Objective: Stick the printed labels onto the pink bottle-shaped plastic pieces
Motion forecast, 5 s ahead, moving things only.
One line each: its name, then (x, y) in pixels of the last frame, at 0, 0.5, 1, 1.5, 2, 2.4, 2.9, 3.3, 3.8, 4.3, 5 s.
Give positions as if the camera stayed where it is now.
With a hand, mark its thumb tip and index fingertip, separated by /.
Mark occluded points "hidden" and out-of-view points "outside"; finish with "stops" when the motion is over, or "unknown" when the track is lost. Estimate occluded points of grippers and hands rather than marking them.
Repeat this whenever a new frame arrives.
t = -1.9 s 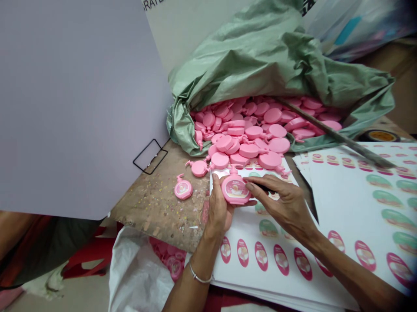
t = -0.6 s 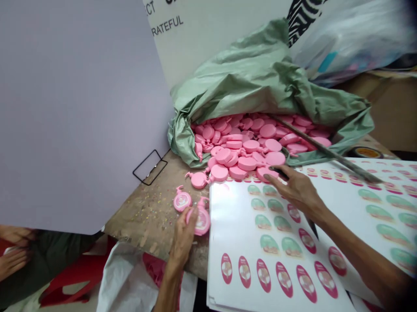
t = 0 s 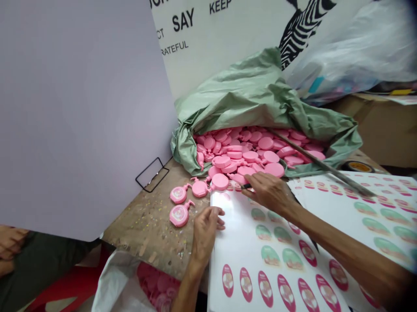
pink bottle-shaped plastic piece: (239, 179) (206, 212) (214, 218) (214, 199) (215, 198) (213, 198) (223, 204) (232, 210) stops
black tweezers: (246, 186) (247, 203) (237, 194) (236, 195) (237, 194) (241, 197) (250, 201) (260, 206) stops
round pink printed label: hidden hidden hidden hidden (226, 197) (223, 190) (229, 197) (234, 208) stops
left hand: (217, 206)/(222, 209) (205, 200)/(204, 194) (210, 210)/(210, 206) (217, 194)/(214, 191) (217, 193)/(215, 191) (214, 193)/(211, 191) (211, 195)/(224, 193) (218, 200)/(235, 198) (219, 200)/(237, 199) (220, 199)/(238, 201) (216, 198)/(237, 197)
right hand: (243, 185)/(245, 184) (246, 201)/(243, 204) (236, 193)/(236, 195) (235, 194)/(235, 196) (230, 195)/(234, 195) (222, 188)/(236, 191) (240, 197)/(234, 189) (245, 207)/(239, 200) stops

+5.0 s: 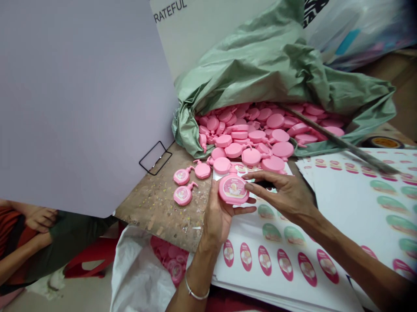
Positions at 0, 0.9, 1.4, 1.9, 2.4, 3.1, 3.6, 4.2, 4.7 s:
pink bottle-shaped plastic piece: (234, 189) (230, 192) (230, 194) (213, 196) (196, 192) (186, 181) stops
pink bottle-shaped plastic piece: (273, 164) (273, 164) (273, 164) (271, 165) (274, 176) (250, 227) (253, 220) (231, 193) (228, 177)
black tweezers: (263, 184) (268, 176) (281, 157) (279, 165) (288, 178) (261, 210) (278, 202) (311, 221) (286, 273)
white sheet of printed labels: (266, 229) (266, 229) (266, 229) (266, 229) (266, 229) (266, 229) (266, 229) (262, 224) (251, 221)
round pink printed label: (235, 188) (230, 191) (230, 194) (213, 196) (196, 190) (186, 179) stops
left hand: (217, 178)/(239, 177) (235, 188)/(234, 180) (221, 187)/(237, 188) (197, 187)/(218, 186) (187, 184)/(192, 186) (250, 207)/(258, 211) (270, 230)/(250, 203) (238, 188)/(238, 186) (234, 173)/(231, 168)
right hand: (246, 184)/(243, 178) (245, 187)/(259, 163) (262, 164)/(275, 152) (263, 169)/(279, 163) (265, 181)/(274, 170) (256, 232)/(246, 194) (262, 198)/(270, 213) (299, 224)/(312, 226) outside/(285, 257)

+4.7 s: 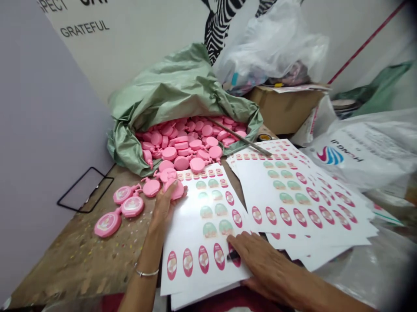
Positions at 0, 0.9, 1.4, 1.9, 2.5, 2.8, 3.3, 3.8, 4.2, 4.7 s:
pink bottle-shaped plastic piece: (174, 189) (174, 191) (176, 198) (186, 207) (187, 213) (187, 215) (168, 220) (172, 203) (172, 196) (173, 196)
black tweezers: (233, 256) (340, 247) hidden hidden (264, 176) (265, 158) (259, 177) (197, 180) stops
white sheet of printed labels: (206, 222) (275, 198) (286, 197) (297, 197) (305, 194) (298, 174) (271, 181) stops
long dark metal strip: (240, 137) (240, 137) (240, 137) (244, 130) stops
left hand: (179, 183)/(177, 179) (177, 184)/(177, 180) (179, 193)/(179, 189) (194, 199)/(188, 197) (194, 207)/(190, 203) (192, 205)/(189, 203) (170, 208)/(172, 206) (177, 192)/(177, 192) (175, 187)/(180, 188) (176, 187)/(181, 187)
right hand: (254, 280)/(229, 242) (367, 247)/(331, 235) unknown

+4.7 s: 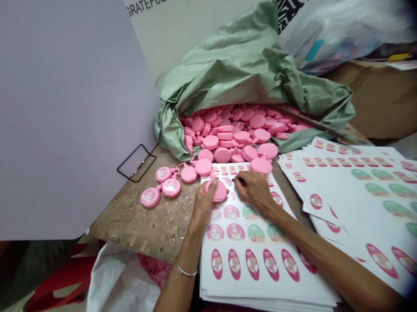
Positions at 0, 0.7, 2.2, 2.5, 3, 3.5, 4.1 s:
pink bottle-shaped plastic piece: (216, 191) (215, 191) (223, 197) (223, 197) (222, 198) (220, 204) (204, 202)
black tweezers: (239, 180) hidden (251, 193) (250, 193) (251, 192) (247, 172) (230, 150)
round pink printed label: (226, 182) (229, 168) (223, 196) (223, 197) (223, 197) (220, 203) (204, 201)
right hand: (237, 180)/(237, 182) (236, 165)/(241, 172) (234, 193)/(232, 189) (234, 192)/(232, 188) (235, 192)/(235, 180) (228, 183)/(237, 159) (221, 156)/(232, 148)

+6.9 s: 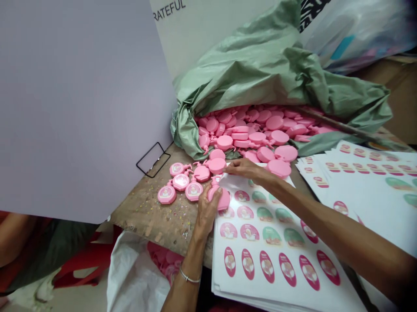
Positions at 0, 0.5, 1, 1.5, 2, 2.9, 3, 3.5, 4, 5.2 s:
pink bottle-shaped plastic piece: (220, 198) (227, 201) (233, 204) (232, 203) (232, 204) (232, 203) (231, 203) (222, 200) (230, 204) (230, 204)
black tweezers: hidden (256, 190) (259, 195) (256, 193) (257, 194) (257, 193) (257, 193) (272, 186) (256, 195) (257, 195)
round pink printed label: (219, 177) (231, 194) (233, 202) (232, 201) (232, 202) (232, 201) (232, 201) (242, 190) (231, 203) (231, 203)
left hand: (223, 188)/(218, 182) (213, 182)/(227, 184) (216, 184)/(234, 186) (216, 183)/(234, 183) (215, 182)/(234, 184) (214, 182)/(233, 183) (215, 181)/(232, 182) (210, 181)/(218, 180) (215, 182)/(233, 184) (213, 181)/(234, 184)
right hand: (221, 169)/(234, 174) (241, 192)/(236, 187) (242, 199)/(238, 195) (241, 197)/(238, 194) (241, 197)/(239, 194) (241, 197)/(238, 194) (241, 196)/(238, 194) (251, 191)/(247, 183) (240, 200)/(236, 194) (240, 199)/(238, 194)

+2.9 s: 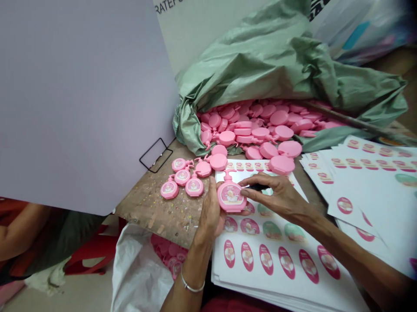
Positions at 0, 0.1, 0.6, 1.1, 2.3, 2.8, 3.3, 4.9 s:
pink bottle-shaped plastic piece: (231, 197) (231, 197) (222, 194) (230, 197) (230, 197) (229, 196) (231, 198) (231, 202)
black tweezers: (257, 187) (257, 187) (273, 180) (256, 189) (257, 189) (257, 190) (255, 193) (248, 193)
round pink printed label: (232, 195) (232, 195) (242, 184) (231, 196) (231, 196) (231, 196) (232, 197) (233, 201)
left hand: (214, 176)/(233, 178) (215, 175)/(233, 177) (210, 175)/(219, 175) (216, 176)/(233, 178) (213, 176)/(234, 179) unknown
right hand: (241, 190)/(238, 188) (241, 190)/(238, 188) (251, 184)/(248, 177) (240, 193)/(236, 188) (240, 193)/(238, 188) (239, 193)/(237, 186) (245, 198)/(239, 190) (238, 195)/(239, 198)

